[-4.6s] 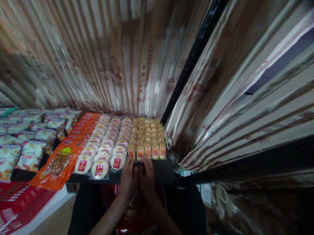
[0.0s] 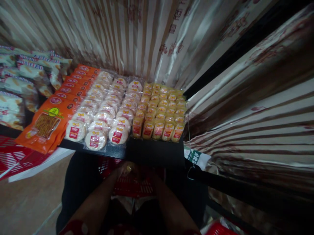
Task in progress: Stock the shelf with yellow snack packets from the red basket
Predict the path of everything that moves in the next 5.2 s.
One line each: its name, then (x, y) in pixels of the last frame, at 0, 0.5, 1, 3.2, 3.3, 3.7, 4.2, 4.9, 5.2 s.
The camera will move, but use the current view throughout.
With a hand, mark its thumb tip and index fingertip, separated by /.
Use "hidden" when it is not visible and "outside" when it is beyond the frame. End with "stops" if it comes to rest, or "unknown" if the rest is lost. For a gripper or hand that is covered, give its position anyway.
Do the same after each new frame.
yellow snack packet: hidden hidden hidden (137, 172) (139, 172) (138, 178) (147, 168) (153, 164) (154, 162)

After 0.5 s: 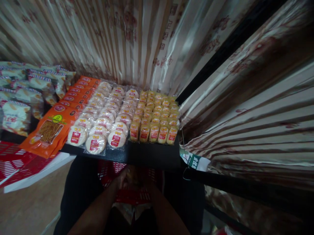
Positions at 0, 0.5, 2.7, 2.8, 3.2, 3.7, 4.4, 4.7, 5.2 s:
yellow snack packet: hidden hidden (136, 176) (138, 175) (137, 179) (144, 168) (150, 164) (151, 162) (156, 157)

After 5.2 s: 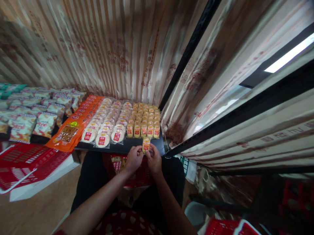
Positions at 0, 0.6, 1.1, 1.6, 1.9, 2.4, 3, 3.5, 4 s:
yellow snack packet: (146, 146) (147, 144) (154, 139) (156, 138) stops
left hand: (141, 152)/(144, 148) (143, 150)/(145, 147) (150, 146)/(152, 142) (152, 144)/(154, 140) (153, 143)/(154, 139) (152, 143)/(154, 138) (153, 143)/(155, 138) (152, 144)/(155, 140) (145, 148)/(149, 146)
right hand: (146, 150)/(148, 144) (149, 149)/(151, 142) (154, 147)/(157, 140) (156, 145)/(160, 138) (155, 143)/(160, 137) (154, 144)/(160, 137) (154, 144)/(159, 136) (153, 145)/(159, 136) (154, 147)/(158, 136)

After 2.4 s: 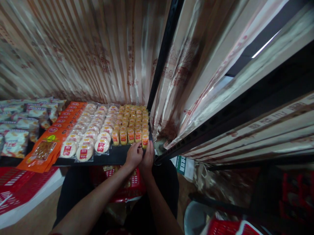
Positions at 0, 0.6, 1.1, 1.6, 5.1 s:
left hand: (140, 149)/(143, 142) (140, 148)/(143, 143) (140, 151)/(143, 145) (132, 156)/(137, 153) unknown
right hand: (142, 149)/(148, 141) (143, 149)/(148, 140) (141, 151)/(147, 140) (142, 153)/(146, 141) (123, 168)/(123, 174)

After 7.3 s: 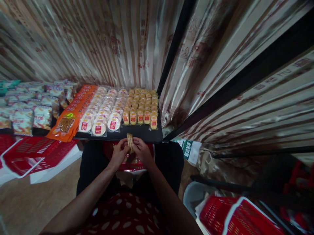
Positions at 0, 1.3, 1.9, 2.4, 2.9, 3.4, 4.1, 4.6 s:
yellow snack packet: (130, 142) (138, 143) (137, 143) (138, 132) (143, 130) (145, 124) (147, 122) (147, 121)
left hand: (131, 146)/(130, 140) (133, 144)/(134, 140) (135, 146)/(136, 144) (137, 137)/(136, 135) (142, 135)/(142, 134) (142, 129)/(142, 127) (144, 126)/(144, 125) (144, 127)/(142, 123)
right hand: (132, 144)/(131, 139) (141, 138)/(142, 145) (143, 133)/(138, 140) (144, 135)/(143, 133) (147, 136)/(145, 133) (145, 134)/(144, 130) (151, 132)/(149, 127) (151, 130)/(151, 126)

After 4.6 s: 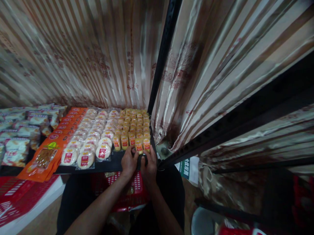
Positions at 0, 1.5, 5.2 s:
left hand: (136, 152)/(134, 147) (138, 154)/(136, 146) (122, 190)/(122, 191)
right hand: (144, 157)/(143, 151) (143, 160)/(144, 149) (119, 184)/(118, 183)

